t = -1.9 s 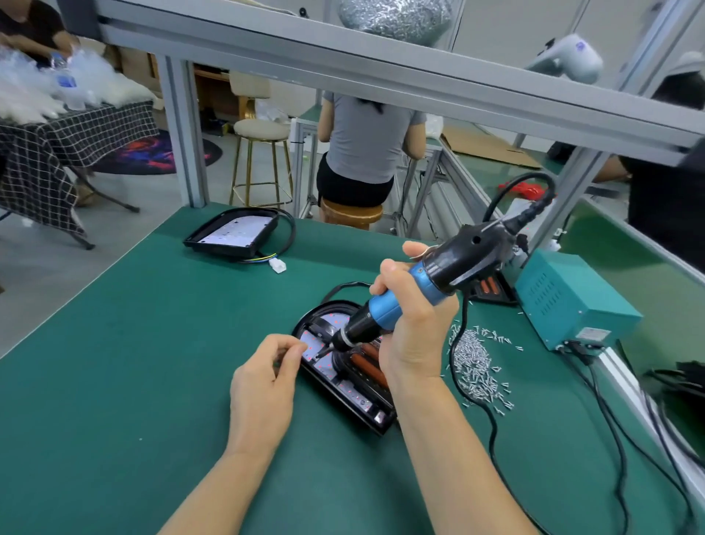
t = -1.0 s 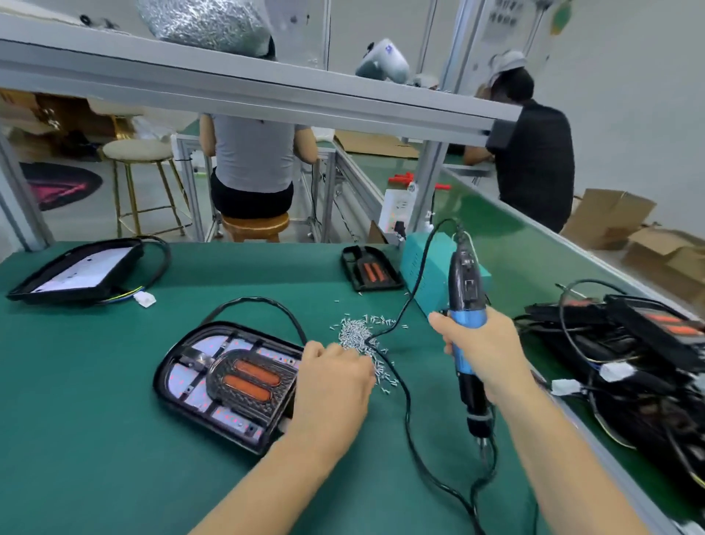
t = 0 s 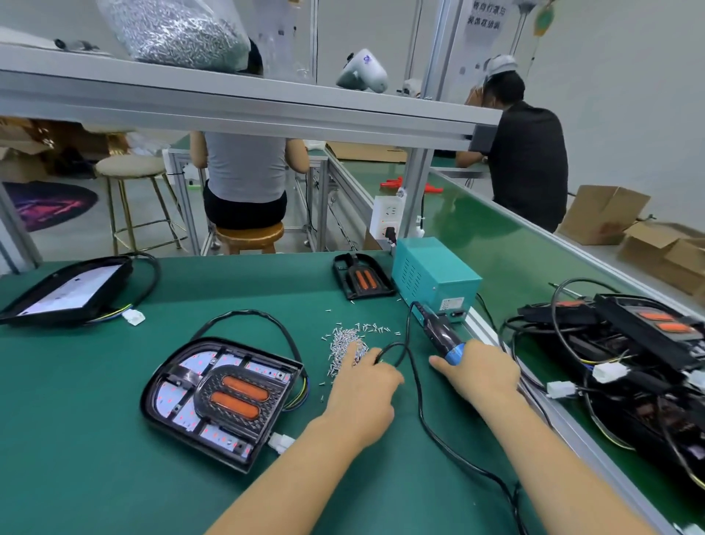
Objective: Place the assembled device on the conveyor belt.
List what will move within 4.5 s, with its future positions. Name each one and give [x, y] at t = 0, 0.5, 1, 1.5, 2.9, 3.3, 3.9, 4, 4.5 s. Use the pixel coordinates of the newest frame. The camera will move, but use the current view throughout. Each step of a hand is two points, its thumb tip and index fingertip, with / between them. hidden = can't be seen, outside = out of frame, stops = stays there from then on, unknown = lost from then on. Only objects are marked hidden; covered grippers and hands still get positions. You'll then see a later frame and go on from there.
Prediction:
assembled black lamp with orange strips: [224, 399] [224, 399] [222, 400] [234, 382] [231, 344] [254, 342] [262, 352] [264, 355] [272, 349]
left hand: [374, 385]/[398, 372] [195, 374]/[205, 346] [207, 399]/[126, 395] [232, 388]/[180, 363] unknown
right hand: [429, 351]/[467, 359] [408, 319]/[431, 303] [247, 350]/[295, 347] [260, 351]/[266, 358] [280, 321]/[262, 307] [293, 324]/[277, 309] [304, 343]/[288, 332] [304, 347]/[286, 339] [312, 343]/[294, 335]

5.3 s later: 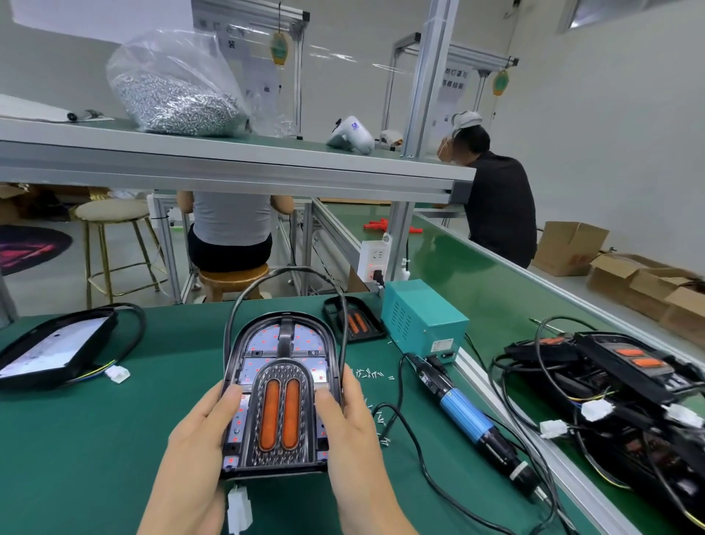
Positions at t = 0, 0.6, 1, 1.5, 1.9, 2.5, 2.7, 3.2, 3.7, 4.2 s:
assembled black lamp with orange strips: [281, 397] [469, 350] [637, 365] outside outside outside outside outside outside outside
left hand: [242, 388]/[265, 377] [426, 327]/[438, 328] [583, 333]/[597, 346] [699, 355]/[648, 318] [679, 364]/[653, 328] outside/[667, 333] outside outside/[683, 359] outside outside/[698, 356]
right hand: [316, 382]/[320, 354] [502, 359]/[514, 326] [682, 382]/[697, 359] outside outside outside outside outside outside outside

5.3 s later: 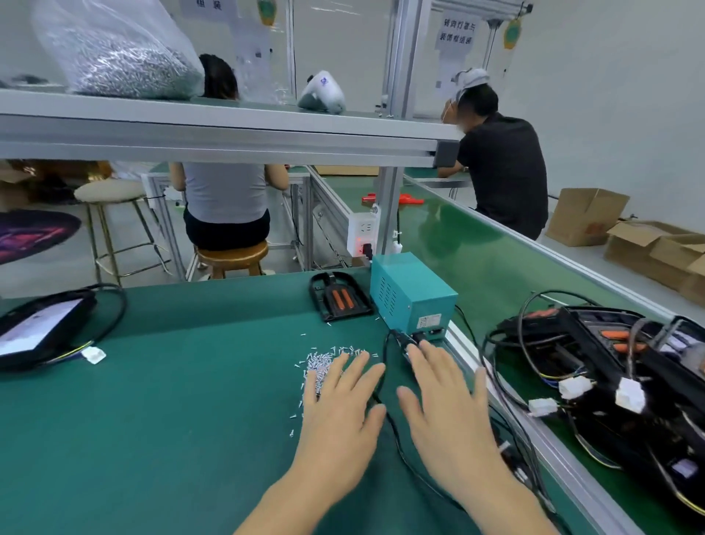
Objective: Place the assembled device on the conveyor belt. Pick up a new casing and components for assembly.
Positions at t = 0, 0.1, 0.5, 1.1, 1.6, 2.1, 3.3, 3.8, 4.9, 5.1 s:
black casing with white LED board: [33, 330] [33, 330] [33, 330] [33, 330] [22, 336] [52, 357] [106, 376] [109, 375] [131, 387] [134, 389]
left hand: [375, 391]/[380, 349] [334, 390]/[339, 347] [170, 413]/[169, 368] [38, 373]/[3, 335] [21, 355]/[16, 367] [79, 381]/[71, 388] [35, 376]/[21, 368] [49, 388]/[22, 388] [107, 420]/[79, 400] [112, 406]/[105, 401]
right hand: [403, 372]/[413, 326] [355, 388]/[362, 340] [203, 506]/[218, 438] [171, 435]/[199, 452] [183, 453]/[204, 452] [181, 468]/[198, 454] [177, 447]/[194, 409] [118, 382]/[154, 365] [137, 401]/[140, 395] [152, 395]/[146, 395]

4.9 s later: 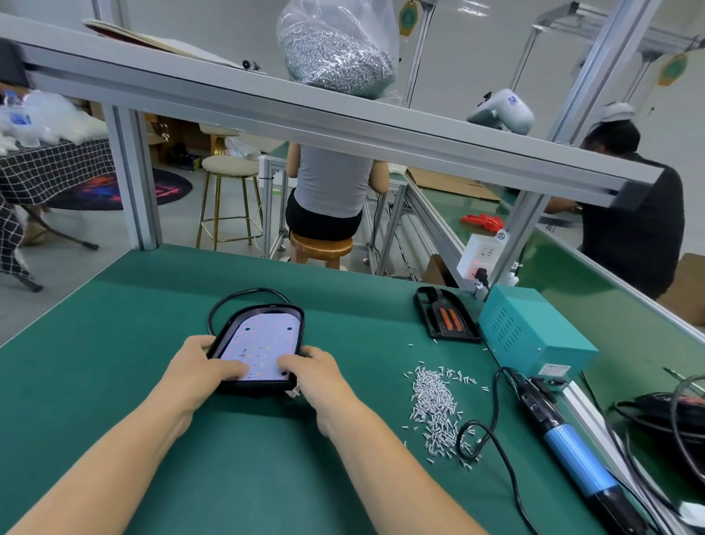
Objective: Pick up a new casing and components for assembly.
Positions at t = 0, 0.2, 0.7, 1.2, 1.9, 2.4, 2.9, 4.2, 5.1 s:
black casing with white LED board: [258, 347] [263, 350] [268, 363] [280, 360] [306, 403] [311, 429] [317, 433] [321, 429] [322, 425]
black cover frame with orange strips: [447, 315] [447, 315] [447, 315] [447, 315] [447, 315] [447, 315] [447, 315] [442, 307] [387, 315]
left hand: [252, 374]/[227, 348] [256, 362]/[248, 356] [221, 311]/[207, 323] [213, 346]/[206, 351] [269, 391]/[248, 363] [266, 418]/[227, 377] [264, 415]/[230, 386] [261, 397]/[240, 363] [263, 400]/[235, 366]
right hand: [280, 365]/[278, 360] [293, 364]/[290, 363] [306, 377]/[296, 368] [314, 376]/[319, 380] [342, 400]/[335, 411] [358, 406]/[366, 421] [363, 406]/[379, 438] [422, 324]/[453, 313] [381, 334]/[396, 305]

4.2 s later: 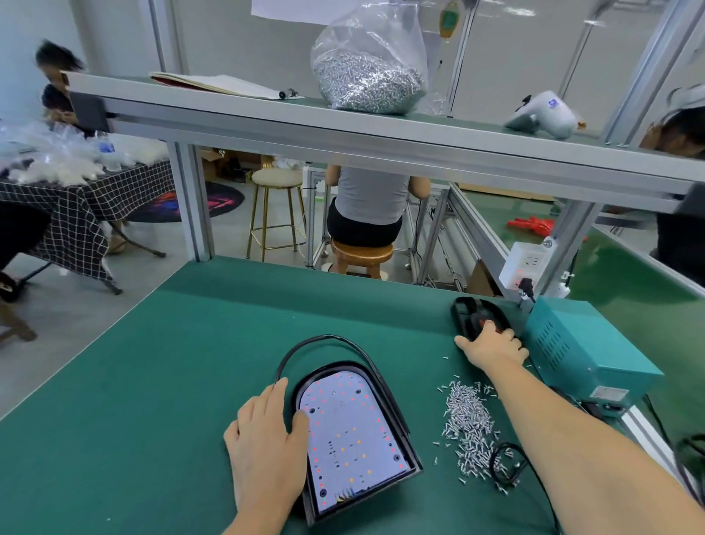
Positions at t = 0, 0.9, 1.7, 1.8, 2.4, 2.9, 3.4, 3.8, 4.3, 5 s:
black casing with white LED board: [350, 439] [351, 434] [340, 430] [340, 429] [324, 437] [339, 435] [348, 437] [350, 437] [349, 436] [344, 441]
black cover frame with orange strips: [480, 320] [413, 330] [428, 408] [426, 415] [362, 433] [346, 441] stops
left hand: [294, 404]/[276, 371] [297, 407]/[272, 374] [294, 379]/[282, 391] [300, 380]/[284, 389] [299, 364]/[337, 373] [289, 363]/[340, 373] [299, 363]/[348, 370] [325, 386]/[344, 379] [332, 413]/[335, 379] [323, 412]/[324, 381]
right hand: [458, 337]/[493, 326] [406, 350]/[424, 321] [392, 467]/[437, 395] [388, 480]/[434, 404] [323, 519]/[379, 428] outside/[358, 440] outside/[363, 435] outside/[363, 438] [338, 504]/[368, 440] [389, 423]/[378, 417]

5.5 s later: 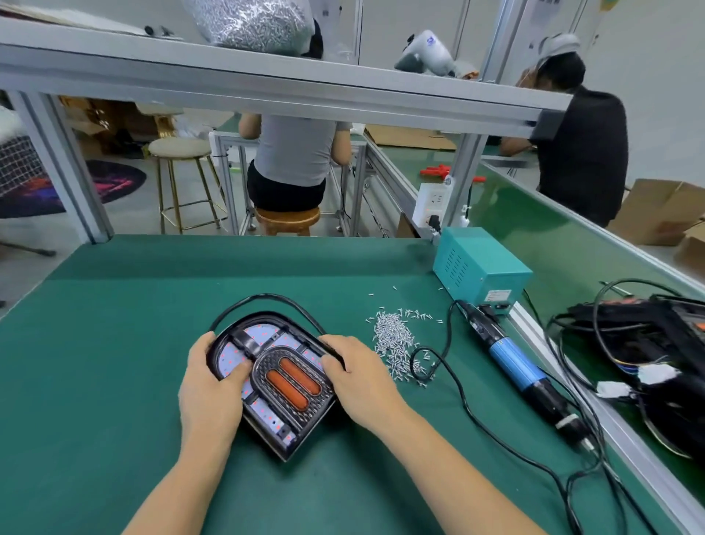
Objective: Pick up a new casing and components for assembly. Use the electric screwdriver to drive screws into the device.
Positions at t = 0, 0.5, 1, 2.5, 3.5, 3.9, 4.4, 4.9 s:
blue and black electric screwdriver: [515, 364] [520, 367] [518, 367] [519, 367] [523, 366] [519, 364] [577, 342] [663, 327]
small silver screw: hidden hidden hidden hidden hidden hidden [394, 373] [422, 375]
left hand: [243, 358]/[216, 328] [232, 368]/[202, 341] [368, 361]/[381, 348] [396, 371]/[391, 377] [387, 405]/[402, 402] [386, 391]/[399, 388] [386, 383]/[398, 377] [424, 383]/[430, 371]
right hand: [327, 352]/[315, 346] [511, 358]/[518, 340] [497, 369]/[515, 345] [491, 359]/[513, 349] [502, 377]/[517, 343] [501, 377]/[515, 363] [537, 345]/[541, 329] [649, 284]/[638, 261]

